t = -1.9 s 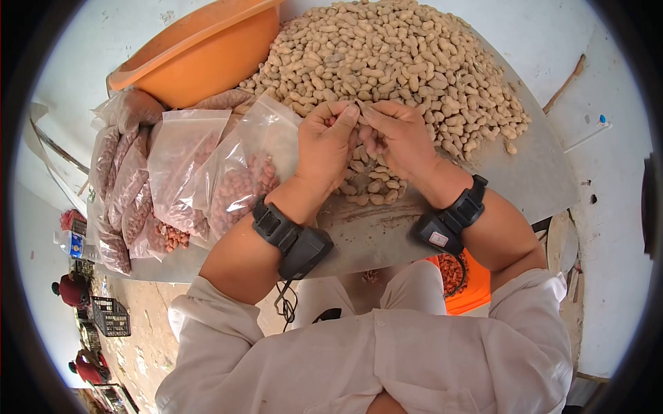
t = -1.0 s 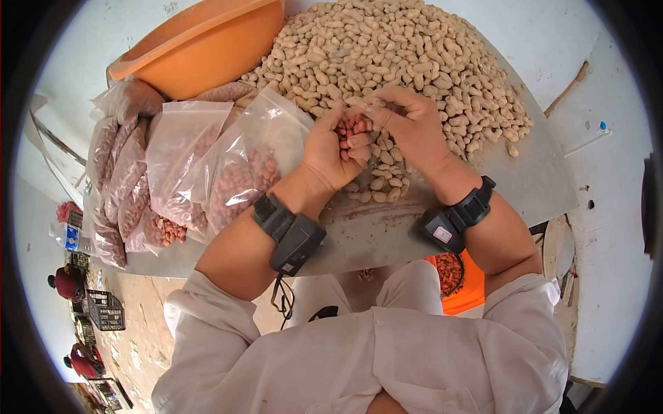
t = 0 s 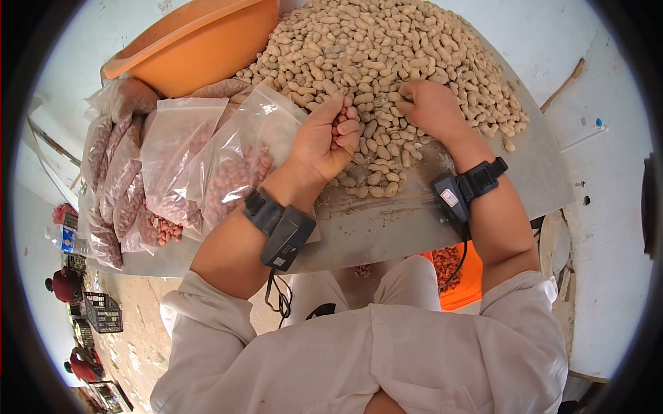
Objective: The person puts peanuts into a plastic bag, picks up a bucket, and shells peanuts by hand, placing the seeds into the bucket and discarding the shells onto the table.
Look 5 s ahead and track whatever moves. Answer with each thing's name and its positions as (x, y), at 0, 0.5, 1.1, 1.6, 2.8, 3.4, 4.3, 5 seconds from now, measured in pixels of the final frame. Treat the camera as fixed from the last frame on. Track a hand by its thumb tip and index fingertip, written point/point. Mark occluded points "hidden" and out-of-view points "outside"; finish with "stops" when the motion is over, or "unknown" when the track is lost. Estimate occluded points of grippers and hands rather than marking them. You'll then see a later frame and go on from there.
handful of red peanut kernels: (341, 121) hidden hidden hidden hidden (344, 125) (324, 111) hidden
peanut pod: hidden hidden (375, 109) (365, 103) (364, 94) (374, 94) hidden hidden
left hand: (335, 93)/(345, 102) (349, 99)/(354, 101) (369, 109)/(372, 95) (363, 103)/(368, 97) (348, 95)/(360, 95) (336, 95)/(354, 104) (328, 75)/(341, 74) (431, 193)/(429, 172)
right hand: (405, 102)/(411, 103) (396, 107)/(397, 98) (386, 106)/(375, 111) (372, 111)/(363, 101) (373, 96)/(365, 96) (376, 97)/(373, 83) (510, 257)/(511, 241) (417, 152)/(393, 141)

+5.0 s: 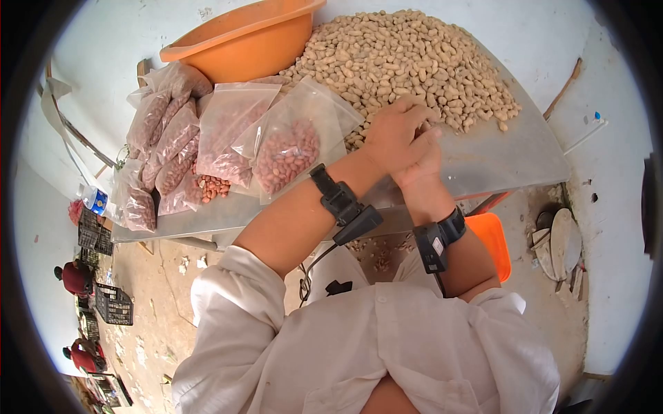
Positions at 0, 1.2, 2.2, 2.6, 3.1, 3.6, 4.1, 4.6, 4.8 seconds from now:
clear zip bag partly filled with peanut kernels: (293, 138) (311, 131) (305, 143) stops
handful of red peanut kernels: hidden (425, 137) (402, 119) (347, 93) (346, 92) (352, 91) (328, 109) (325, 113) (325, 113)
left hand: (434, 134)/(432, 122) (339, 103)/(342, 101) (321, 104)/(322, 102) (319, 110)/(323, 105) (316, 111)/(319, 107) (315, 124)/(319, 119) (314, 124)/(313, 120) (308, 123)/(307, 120) (309, 125)/(308, 121)
right hand: (424, 118)/(407, 109) (443, 124)/(425, 115) (421, 101)/(401, 97) (356, 75)/(348, 83) (354, 73)/(344, 79) (362, 71)/(347, 76) (335, 62)/(322, 75) (353, 113)/(355, 110) (354, 111)/(356, 109)

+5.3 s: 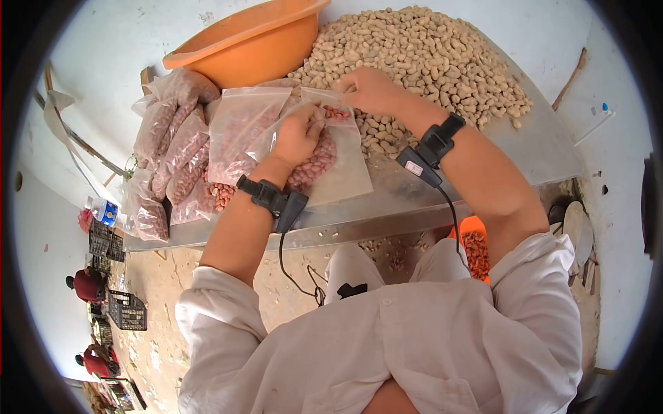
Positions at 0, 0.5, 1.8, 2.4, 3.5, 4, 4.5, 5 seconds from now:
clear zip bag partly filled with peanut kernels: (318, 147) (292, 131) (303, 127) stops
peanut pod: hidden hidden hidden (411, 121) (391, 92) (391, 92) (392, 91) (395, 98)
left hand: (320, 123)/(319, 120) (261, 93)/(260, 88) (384, 103)/(389, 92) (391, 99)/(393, 93) (391, 97)/(388, 89) (391, 94)/(395, 91) (390, 93)/(396, 92) (396, 99)/(400, 103)
right hand: (342, 100)/(345, 96) (395, 82)/(391, 82) (429, 153)/(420, 141) (419, 122)/(411, 116) (399, 95)/(393, 98) (399, 97)/(394, 84) (400, 96)/(391, 81) (394, 103)/(388, 100)

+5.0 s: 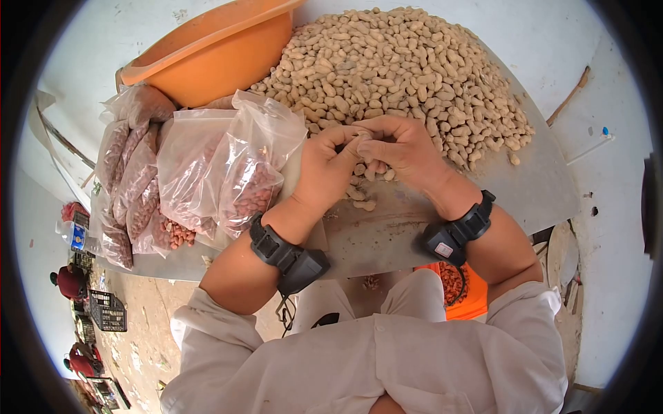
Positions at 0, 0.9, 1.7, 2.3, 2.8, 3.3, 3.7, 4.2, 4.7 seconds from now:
peanut pod: (364, 138) (364, 132) (363, 123) (356, 131) (359, 128) (360, 127) (363, 136) (355, 132) (346, 122)
left hand: (364, 139)/(370, 142) (369, 138)/(368, 123) (357, 128)/(362, 118) (349, 131)/(358, 125) (346, 130)/(357, 122) (349, 132)/(359, 125) (353, 136)/(365, 133) (341, 129)/(354, 127) (347, 129)/(352, 113)
right hand: (361, 147)/(355, 138) (370, 136)/(364, 137) (375, 125)/(369, 121) (370, 136)/(388, 138) (386, 116)/(380, 118) (386, 116)/(381, 118) (376, 123)/(372, 128) (369, 132)/(363, 131) (382, 118)/(360, 121)

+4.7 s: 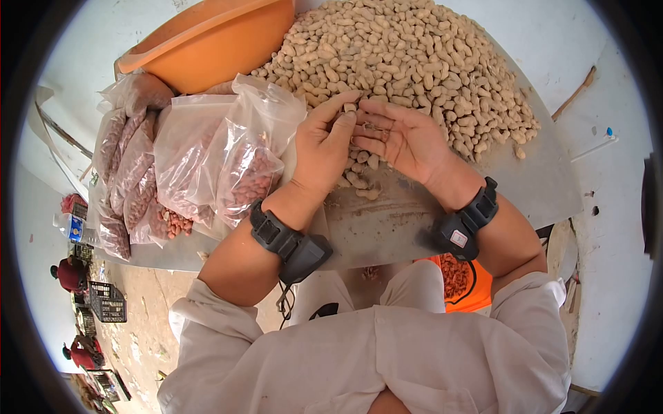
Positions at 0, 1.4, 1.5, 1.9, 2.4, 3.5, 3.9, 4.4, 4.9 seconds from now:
left hand: (351, 114)/(356, 98) (306, 90)/(314, 81) (304, 89)/(312, 80) (305, 92)/(311, 83) (316, 99)/(317, 86) (370, 153)/(366, 114) (381, 158)/(363, 102) (358, 116)/(342, 84) (363, 123)/(354, 96)
right hand: (388, 105)/(365, 106) (350, 149)/(367, 135) (352, 150)/(366, 138) (356, 140)/(361, 136) (463, 230)/(465, 236) (473, 100)/(474, 64) (440, 84)/(428, 42) (399, 105)/(376, 74) (431, 104)/(410, 71)

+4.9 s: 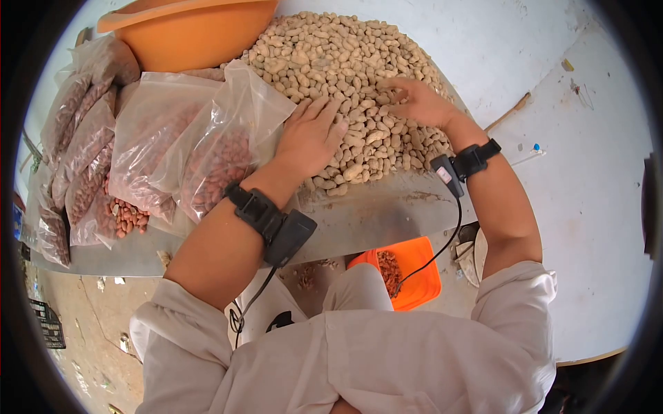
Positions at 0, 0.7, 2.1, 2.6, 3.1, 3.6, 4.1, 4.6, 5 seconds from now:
left hand: (342, 125)/(334, 100) (352, 145)/(350, 123) (370, 175)/(365, 133) (377, 192)/(388, 150) (364, 199)/(385, 163) (371, 188)/(377, 145) (373, 169)/(378, 142) (345, 215)/(382, 164) (353, 198)/(378, 143)
right hand: (397, 115)/(382, 87) (382, 137)/(371, 121) (390, 153)/(392, 119) (379, 91)/(384, 78) (372, 118)/(371, 109) (404, 164)/(404, 129) (388, 217)/(378, 209) (409, 212)/(412, 209) (418, 193)/(420, 188)

